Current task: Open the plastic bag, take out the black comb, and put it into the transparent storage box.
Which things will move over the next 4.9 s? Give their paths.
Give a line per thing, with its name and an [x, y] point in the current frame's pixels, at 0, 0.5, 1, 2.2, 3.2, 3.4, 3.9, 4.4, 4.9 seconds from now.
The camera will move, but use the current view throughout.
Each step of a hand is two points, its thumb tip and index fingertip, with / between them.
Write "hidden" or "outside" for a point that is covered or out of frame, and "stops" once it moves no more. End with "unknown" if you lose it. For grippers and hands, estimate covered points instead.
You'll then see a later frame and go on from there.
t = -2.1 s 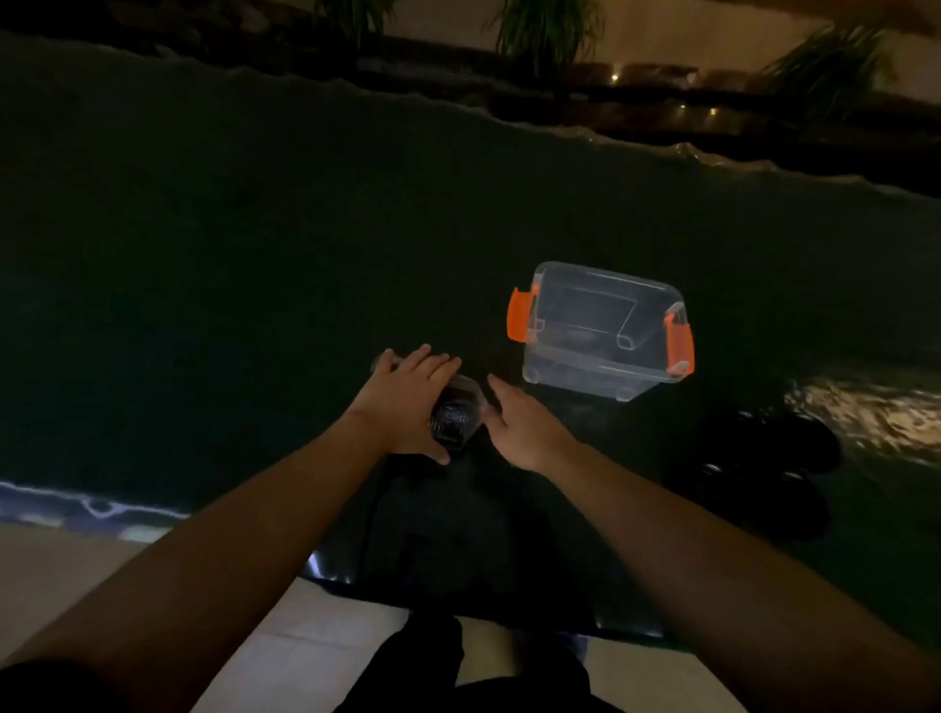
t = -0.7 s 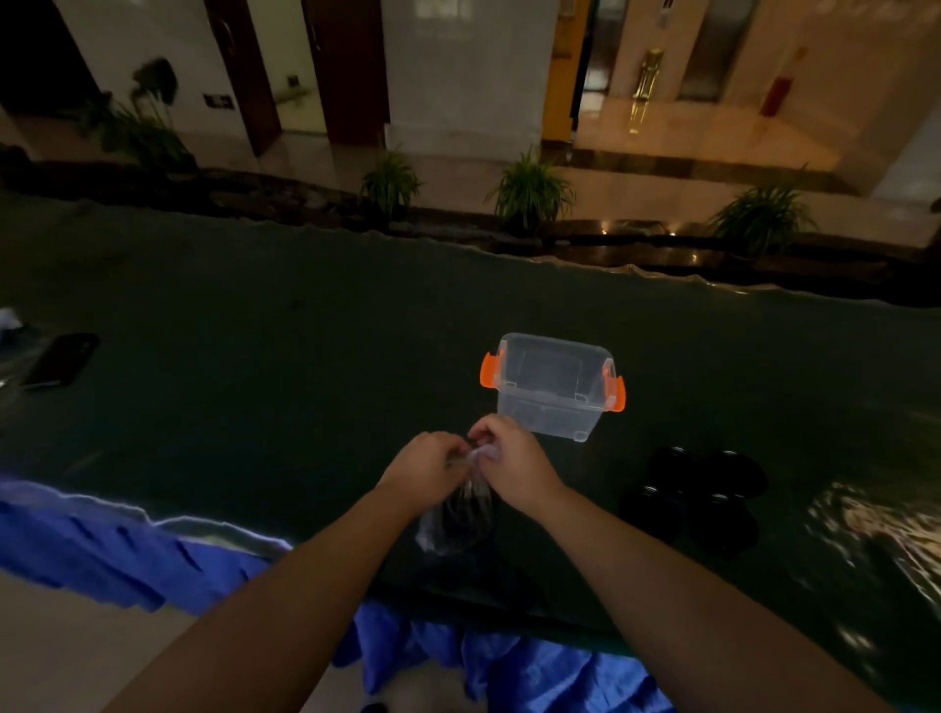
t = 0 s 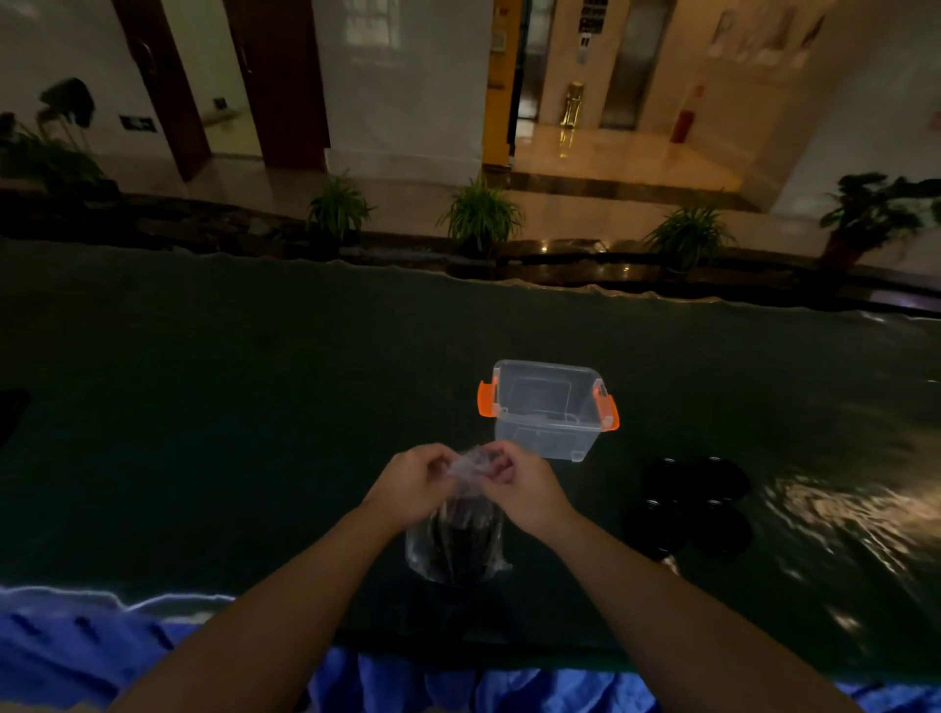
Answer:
clear plastic bag: [457, 522] [457, 513] [463, 511] [439, 528] [434, 525] [434, 513] [459, 509] [454, 503] [439, 490]
black ribbed comb-like stack: [463, 520] [463, 513] [470, 501] [441, 526] [437, 524] [440, 510] [450, 508] [448, 499] [437, 499]
black ribbed comb-like stack: [457, 557] [457, 549] [456, 545] [440, 556] [438, 555] [440, 551] [447, 548] [442, 543] [418, 530]
left hand: [460, 482]/[461, 473] [456, 460]/[458, 443] [438, 467]/[444, 456] [413, 494]/[411, 499] [409, 458]/[410, 463] [411, 472]/[412, 457] [431, 456]/[416, 457] [437, 504]/[432, 411] [441, 574]/[400, 470]
right hand: [470, 483]/[474, 457] [470, 473]/[467, 454] [503, 455]/[499, 437] [420, 494]/[448, 485] [429, 493]/[441, 502] [468, 479]/[474, 479] [507, 489]/[494, 459] [476, 485]/[467, 453] [447, 544]/[417, 434]

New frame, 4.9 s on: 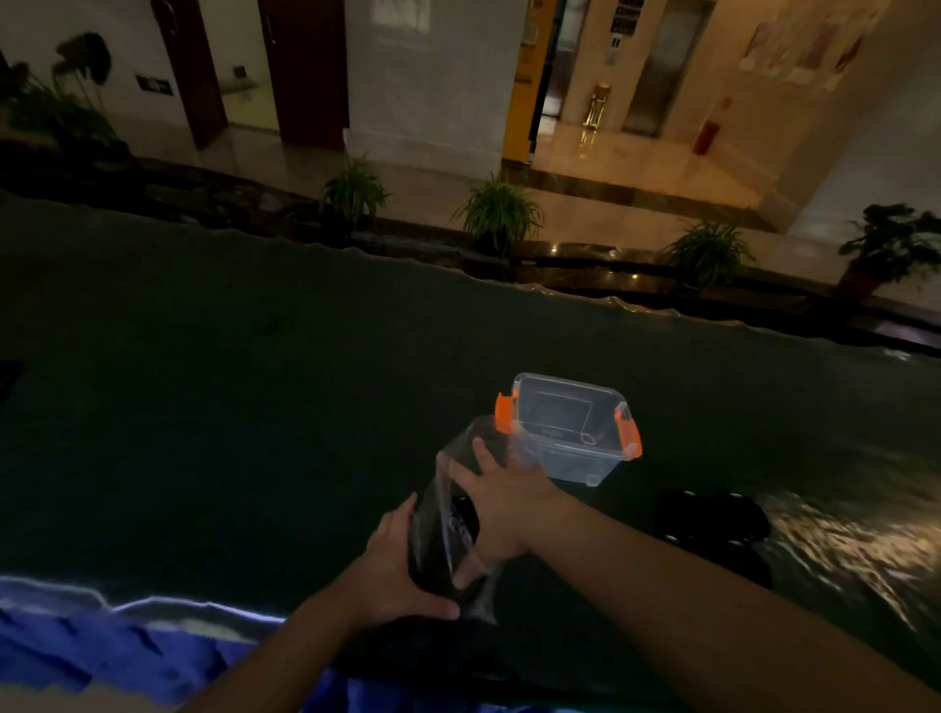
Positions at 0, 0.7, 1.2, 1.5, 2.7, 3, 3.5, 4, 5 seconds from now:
clear plastic bag: [459, 517] [493, 522] [463, 556] [464, 553] [466, 539] [468, 536] [478, 514] [480, 495] [477, 486]
black ribbed comb-like stack: [454, 526] [498, 523] [458, 552] [455, 553] [450, 534] [463, 534] [526, 558] [604, 419] [535, 430]
black ribbed comb-like stack: [432, 559] [448, 522] [415, 538] [415, 535] [407, 517] [414, 512] [429, 490] [429, 482] [428, 481]
left hand: [458, 613]/[414, 489] [443, 577]/[444, 490] [400, 569]/[429, 499] [412, 588]/[421, 486] [415, 566]/[407, 481] [419, 558]/[416, 489] [427, 525]/[425, 462] [450, 516]/[424, 452] [439, 539]/[394, 472]
right hand: [466, 581]/[438, 454] [497, 563]/[501, 467] [498, 571]/[481, 553] [479, 598]/[447, 528] [464, 562]/[429, 516] [474, 554]/[445, 515] [553, 562]/[505, 510] [627, 441]/[583, 393] [554, 440]/[519, 414]

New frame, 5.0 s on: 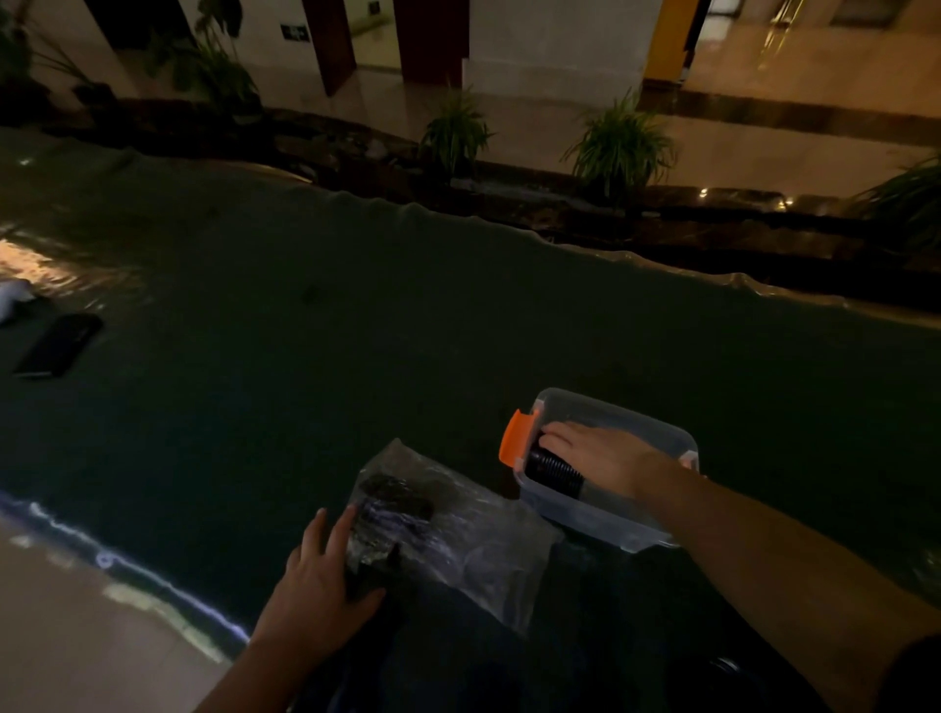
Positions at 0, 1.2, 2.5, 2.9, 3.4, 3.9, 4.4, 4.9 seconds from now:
clear plastic bag: [453, 532] [453, 524] [440, 517] [451, 531] stops
black ribbed comb-like stack: [391, 516] [394, 520] [427, 536] [536, 604] [649, 460] [630, 484] [608, 480] [605, 478]
left hand: [386, 595]/[352, 499] [405, 581]/[375, 479] [395, 570]/[357, 478] [389, 560]/[361, 470] [401, 584]/[374, 482] [388, 616]/[352, 514] [386, 636]/[347, 534] [394, 615]/[360, 514]
right hand: [582, 482]/[541, 438] [519, 587]/[492, 538] [439, 566]/[415, 501] [556, 625]/[516, 549] [672, 475]/[621, 417] [639, 501]/[596, 460] [626, 489]/[592, 457] [633, 499]/[593, 435]

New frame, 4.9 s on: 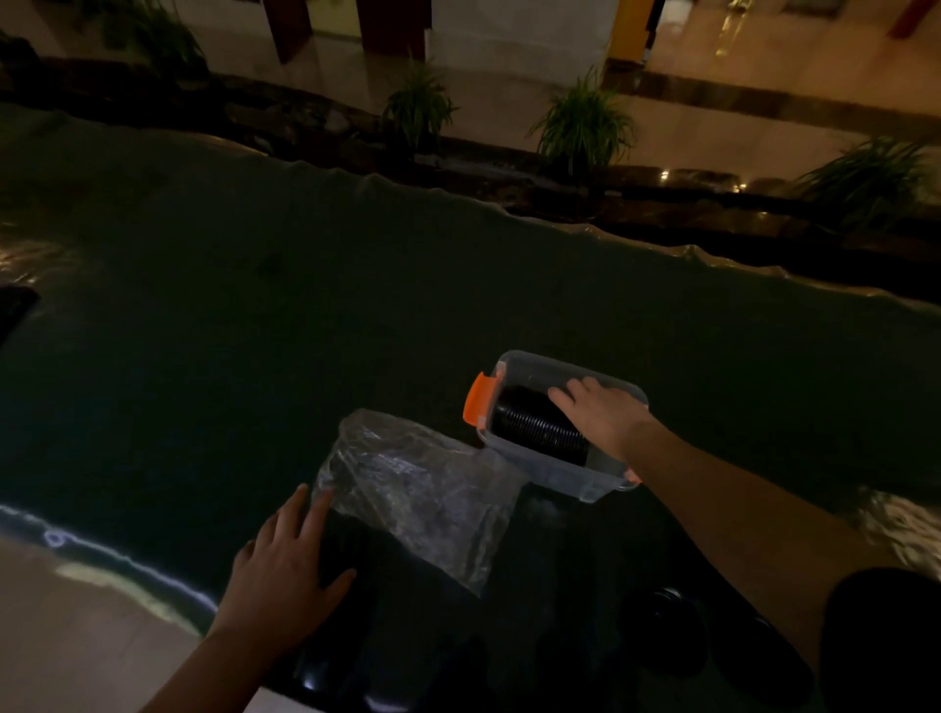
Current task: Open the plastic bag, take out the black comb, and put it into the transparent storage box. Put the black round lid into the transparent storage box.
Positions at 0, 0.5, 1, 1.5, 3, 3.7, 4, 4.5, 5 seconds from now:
black round lid: [665, 629] [665, 629] [665, 629] [684, 630] [708, 563] [682, 561] [672, 562] [703, 560] [728, 563]
black round lid: [765, 662] [765, 662] [765, 662] [762, 650] [774, 575] [712, 539] [689, 549] [708, 553] [724, 553]
black round lid: [713, 560] [713, 560] [713, 560] [713, 560] [725, 570] [696, 569] [683, 569] [711, 565] [738, 570]
black round lid: [789, 581] [789, 581] [789, 581] [789, 581] [793, 583] [729, 548] [703, 558] [720, 560] [740, 563]
left hand: [363, 568]/[326, 474] [415, 509]/[401, 409] [628, 595]/[625, 458] [732, 704]/[710, 564] [743, 622]/[719, 513] [710, 633]/[676, 511] [694, 632]/[666, 516] [725, 627]/[688, 518] [763, 623]/[738, 545]
right hand: [590, 452]/[552, 394] [593, 469]/[588, 397] [706, 622]/[765, 502] outside/[818, 625] [791, 617]/[807, 541] [740, 586]/[743, 501] [711, 601]/[716, 513] [715, 600]/[735, 552] [733, 590]/[745, 565]

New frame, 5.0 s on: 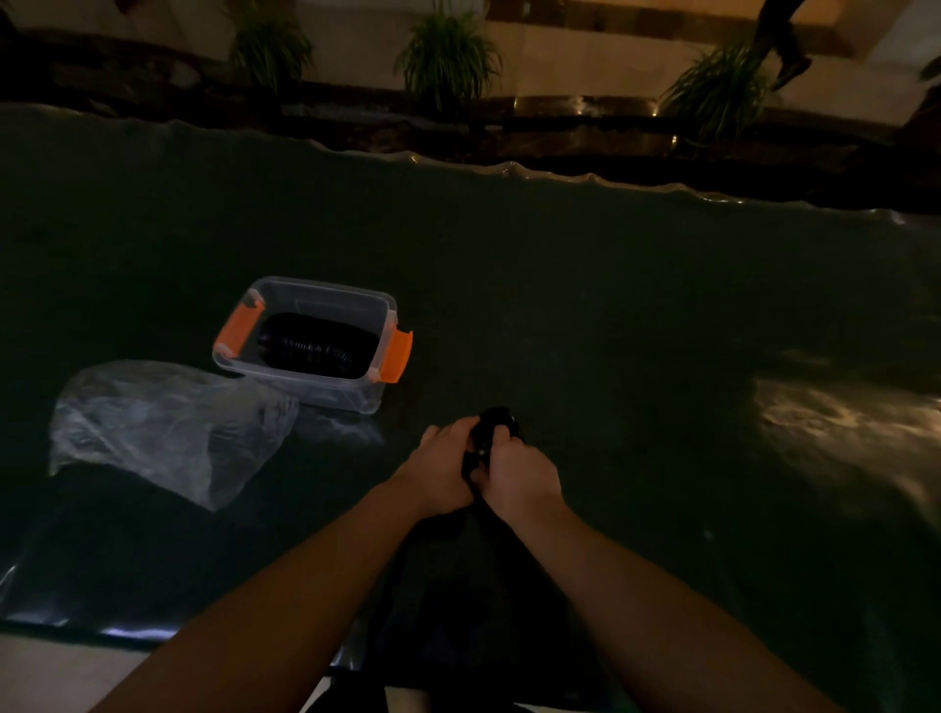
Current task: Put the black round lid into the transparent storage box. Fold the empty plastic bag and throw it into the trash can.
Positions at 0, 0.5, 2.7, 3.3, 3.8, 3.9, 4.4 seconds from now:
clear plastic bag: [172, 429] [172, 429] [172, 429] [172, 429] [170, 432] [190, 436] [206, 446]
black round lid: [485, 444] [465, 414] [339, 345] hidden hidden hidden hidden
black round lid: [493, 438] [467, 411] [340, 343] hidden hidden hidden hidden
black round lid: [482, 447] [465, 417] [346, 349] hidden hidden hidden hidden
black round lid: [490, 441] [466, 413] [333, 342] hidden hidden hidden hidden
left hand: [481, 484]/[480, 424] [395, 432]/[388, 370] [348, 382]/[372, 325] [199, 349]/[213, 272] [131, 428]/[166, 378] [145, 447]/[178, 384] [154, 480]/[183, 389]
right hand: [477, 465]/[494, 442] [462, 440]/[472, 416] [323, 372]/[337, 358] [216, 367]/[269, 264] [103, 406]/[147, 356] [107, 420]/[155, 374] [186, 435]/[237, 395]

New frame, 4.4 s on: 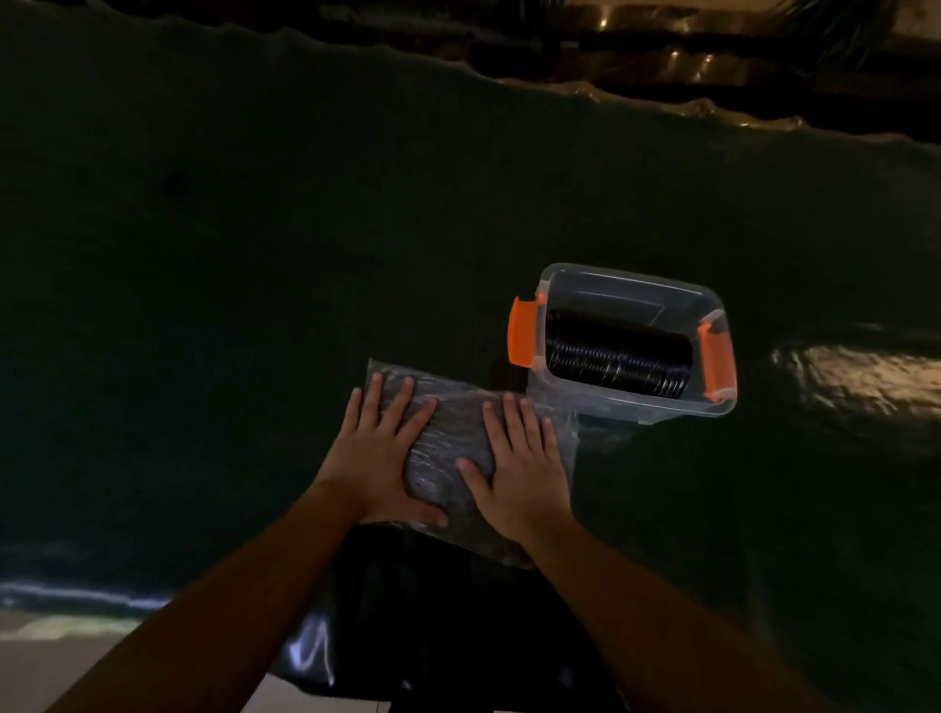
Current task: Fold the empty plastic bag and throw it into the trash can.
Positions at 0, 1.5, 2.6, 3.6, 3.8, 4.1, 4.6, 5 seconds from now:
clear plastic bag: [456, 460] outside hidden hidden hidden hidden hidden hidden
left hand: [447, 514]/[427, 395] outside unknown
right hand: [462, 456]/[493, 402] [736, 630]/[714, 538] unknown

